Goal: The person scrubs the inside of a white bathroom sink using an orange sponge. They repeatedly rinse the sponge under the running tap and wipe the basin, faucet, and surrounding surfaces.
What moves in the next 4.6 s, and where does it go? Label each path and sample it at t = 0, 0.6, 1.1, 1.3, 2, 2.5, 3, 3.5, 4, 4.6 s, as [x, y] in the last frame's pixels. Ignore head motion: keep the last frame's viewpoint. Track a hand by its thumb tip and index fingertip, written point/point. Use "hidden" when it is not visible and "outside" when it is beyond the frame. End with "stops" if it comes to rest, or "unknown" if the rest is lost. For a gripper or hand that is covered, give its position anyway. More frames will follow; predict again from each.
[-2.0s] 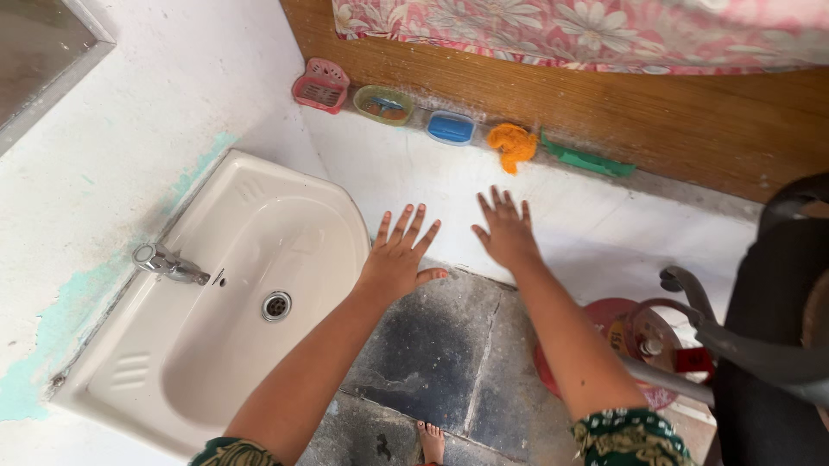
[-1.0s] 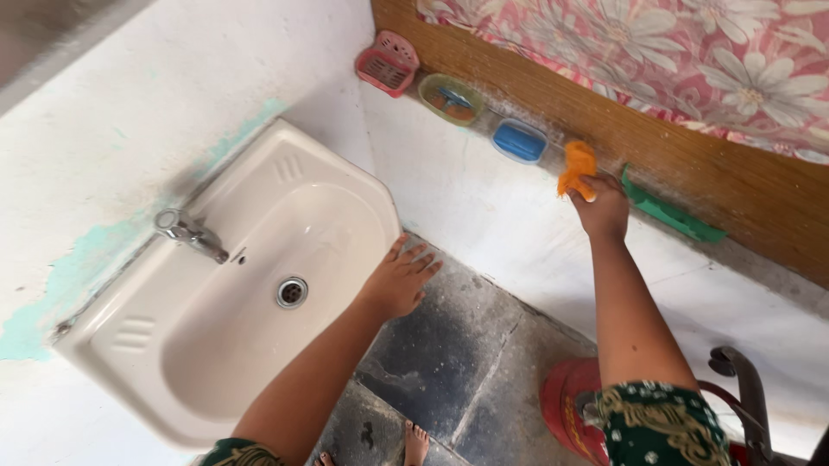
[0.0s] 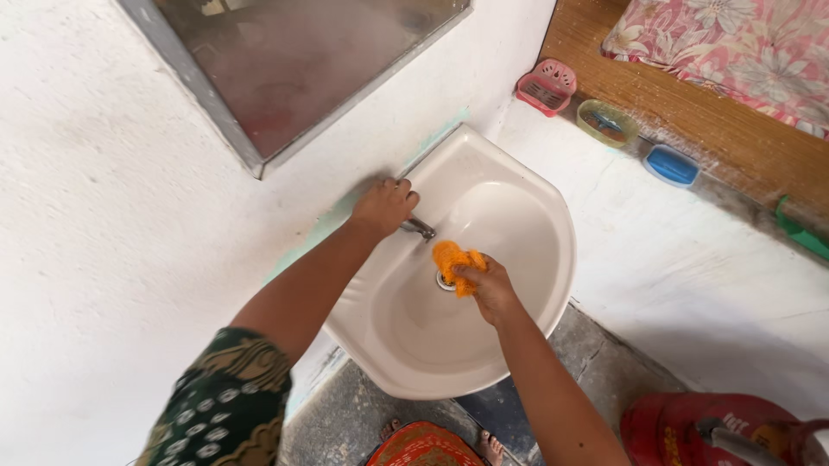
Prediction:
orange scrubbing sponge: [456, 264] [447, 263] [440, 265] [455, 255] [524, 261] [673, 191] [643, 189] [641, 179] [655, 173] [524, 199]
left hand: [411, 214]/[408, 198] [401, 212]/[380, 209] [414, 223]/[390, 211] [410, 214]/[400, 199] [408, 226]/[392, 205] [469, 217]/[470, 190] [629, 232]/[636, 183] [628, 224]/[637, 178] [615, 227]/[622, 176] [474, 277]/[454, 224]
right hand: [457, 267]/[466, 255] [445, 258]/[460, 251] [435, 267]/[439, 253] [469, 270]/[456, 240] [527, 276]/[530, 247] [667, 201]/[686, 177] [643, 192]/[653, 176] [646, 194]/[649, 176] [655, 180]/[663, 161] [528, 212]/[527, 189]

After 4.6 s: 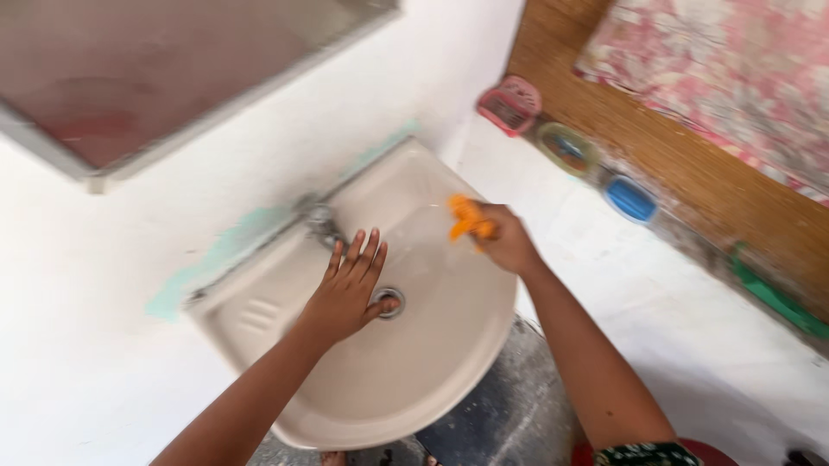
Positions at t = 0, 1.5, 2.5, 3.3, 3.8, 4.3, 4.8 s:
orange scrubbing sponge: [468, 217] [420, 214] [455, 362] [382, 392] [357, 388] [331, 401] [347, 403]
left hand: [398, 305]/[381, 244] [314, 341]/[311, 298] [323, 360]/[310, 305] [313, 375]/[329, 333] [318, 370]/[338, 331] [291, 358]/[312, 317] [290, 352]/[305, 310]
right hand: [472, 232]/[472, 206] [429, 235]/[416, 222] [468, 390]/[447, 355] [388, 422]/[380, 383] [349, 408]/[350, 383] [323, 430]/[325, 394] [338, 432]/[341, 397]

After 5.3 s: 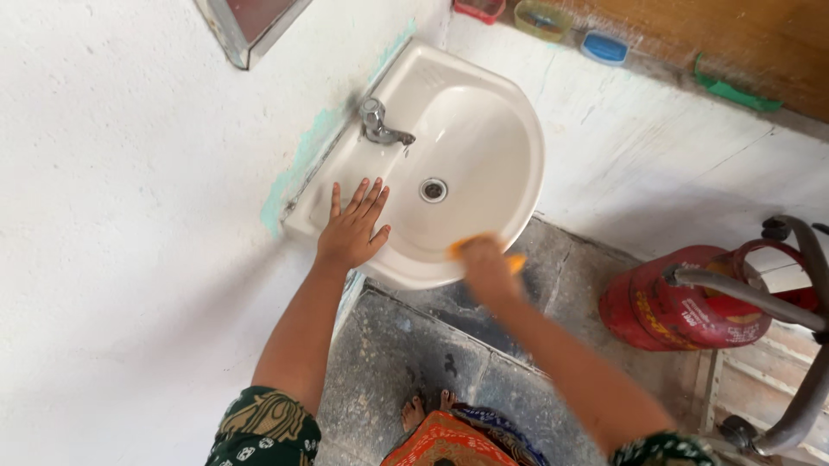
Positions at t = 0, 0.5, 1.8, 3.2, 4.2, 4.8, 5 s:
orange scrubbing sponge: [477, 251] [477, 254] [365, 167] [506, 222] [467, 256] [475, 254] [524, 215]
left hand: [385, 226]/[384, 187] [382, 224]/[375, 187] [334, 195]/[323, 163] [425, 233]/[418, 191] [434, 231]/[429, 194] stops
right hand: [474, 264]/[467, 240] [486, 269]/[467, 249] [376, 187]/[357, 173] [511, 244]/[495, 220] [478, 272]/[468, 258] [488, 275]/[467, 250] [510, 233]/[510, 208]

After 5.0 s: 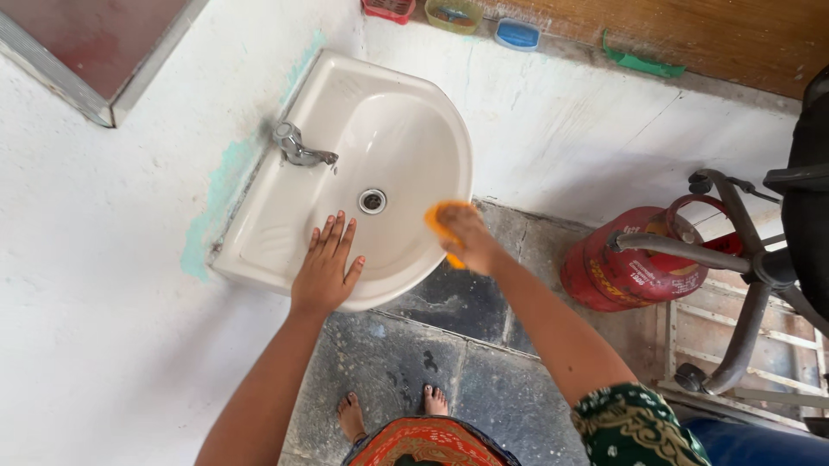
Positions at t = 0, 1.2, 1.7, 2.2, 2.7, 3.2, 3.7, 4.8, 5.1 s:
orange scrubbing sponge: [448, 224] [441, 187] [442, 180] [442, 165] [449, 149] [410, 97] [335, 96] [347, 103] [402, 110]
left hand: [361, 257]/[350, 219] [349, 260]/[342, 224] [347, 268]/[340, 230] [348, 268]/[339, 229] [348, 266]/[335, 225] [349, 264]/[336, 225] stops
right hand: [437, 245]/[434, 219] [448, 186]/[445, 183] [431, 203]/[436, 180] [437, 179]/[437, 163] [445, 166]/[450, 139] [413, 113]/[413, 86] [329, 111]/[331, 88] [349, 116]/[347, 97] [407, 119]/[397, 100]

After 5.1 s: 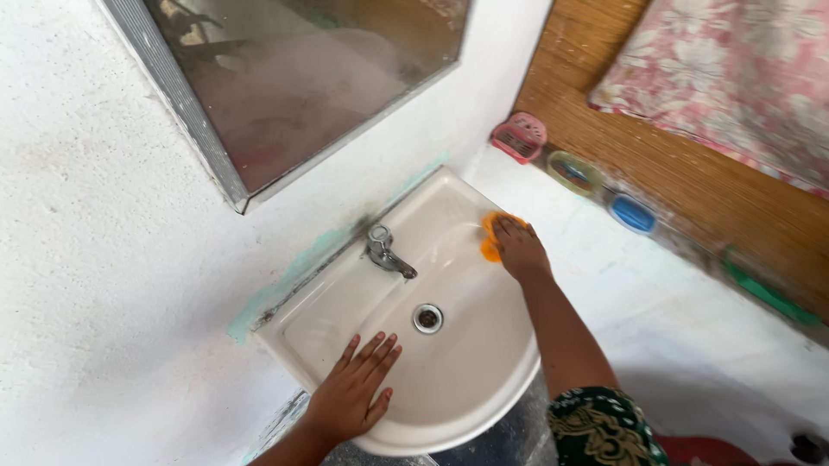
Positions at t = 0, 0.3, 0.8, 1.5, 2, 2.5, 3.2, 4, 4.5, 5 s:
orange scrubbing sponge: [497, 234] [527, 305] [440, 404] [464, 403] [415, 422] [343, 395] [332, 310] [413, 405] [464, 399] [446, 421]
left hand: [388, 390]/[394, 346] [388, 385]/[392, 342] [384, 380]/[389, 341] [381, 379]/[389, 346] [389, 382]/[395, 346] [332, 345]/[331, 306] [328, 337]/[323, 287] [379, 370]/[380, 319] [405, 371]/[403, 327] [408, 375]/[408, 334]
right hand: [499, 245]/[497, 224] [524, 315]/[524, 294] [457, 413]/[447, 399] [453, 413]/[459, 393] [402, 440]/[418, 418] [328, 421]/[339, 389] [323, 340]/[325, 315] [410, 419]/[416, 395] [455, 416]/[458, 401] [433, 429]/[445, 408]

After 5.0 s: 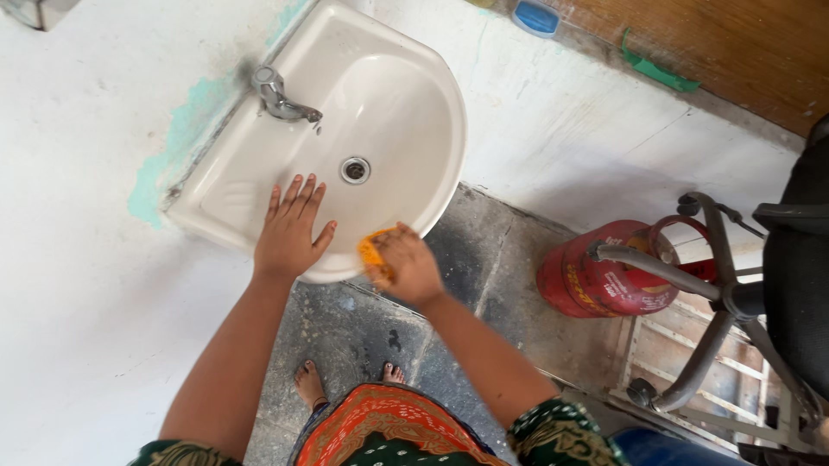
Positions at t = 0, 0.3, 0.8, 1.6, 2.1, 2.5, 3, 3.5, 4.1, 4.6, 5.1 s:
orange scrubbing sponge: [377, 252] [428, 199] [411, 213] [376, 251] [378, 253] [401, 241] [435, 200] [442, 195] [454, 138] [456, 155] [459, 158]
left hand: [331, 223]/[320, 185] [333, 225]/[322, 186] [338, 229]/[329, 185] [357, 229]/[365, 180] [351, 238]/[365, 187] [355, 244]/[368, 200] [342, 242]/[348, 194] [308, 101]/[308, 63] [308, 85]/[315, 59] [303, 78]/[320, 55] [322, 100]/[317, 41]
right hand: [366, 262]/[374, 242] [417, 213]/[424, 191] [401, 226]/[409, 206] [357, 259]/[375, 242] [359, 263]/[380, 244] [379, 250]/[401, 234] [413, 215]/[430, 197] [423, 208]/[439, 187] [435, 160]/[446, 133] [435, 172]/[450, 144] [437, 177]/[449, 153]

